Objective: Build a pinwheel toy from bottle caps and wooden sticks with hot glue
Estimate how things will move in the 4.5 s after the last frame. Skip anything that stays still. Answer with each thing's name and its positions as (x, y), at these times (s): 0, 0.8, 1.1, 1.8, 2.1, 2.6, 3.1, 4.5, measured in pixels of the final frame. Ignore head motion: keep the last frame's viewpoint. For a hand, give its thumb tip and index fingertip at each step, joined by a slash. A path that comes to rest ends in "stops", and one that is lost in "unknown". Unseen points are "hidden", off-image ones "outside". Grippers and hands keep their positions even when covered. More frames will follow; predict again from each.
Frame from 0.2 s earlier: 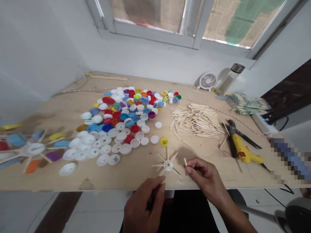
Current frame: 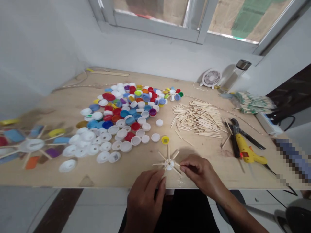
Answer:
short wooden stick: (189, 143) (189, 143) (189, 143) (189, 143) (189, 143) (189, 143) (189, 143) (173, 180)
left hand: (161, 180)/(165, 175) (161, 176)/(166, 172) (161, 176)/(166, 172) (161, 176)/(165, 170) (167, 179)/(172, 166) (169, 178)/(173, 165) (158, 181)/(160, 179) (179, 188)/(179, 182)
right hand: (181, 167)/(180, 171) (179, 165)/(177, 170) (179, 165)/(177, 170) (179, 165)/(177, 168) (189, 166)/(185, 168) (192, 165)/(189, 168) (194, 145)/(193, 147) (255, 162)/(248, 149)

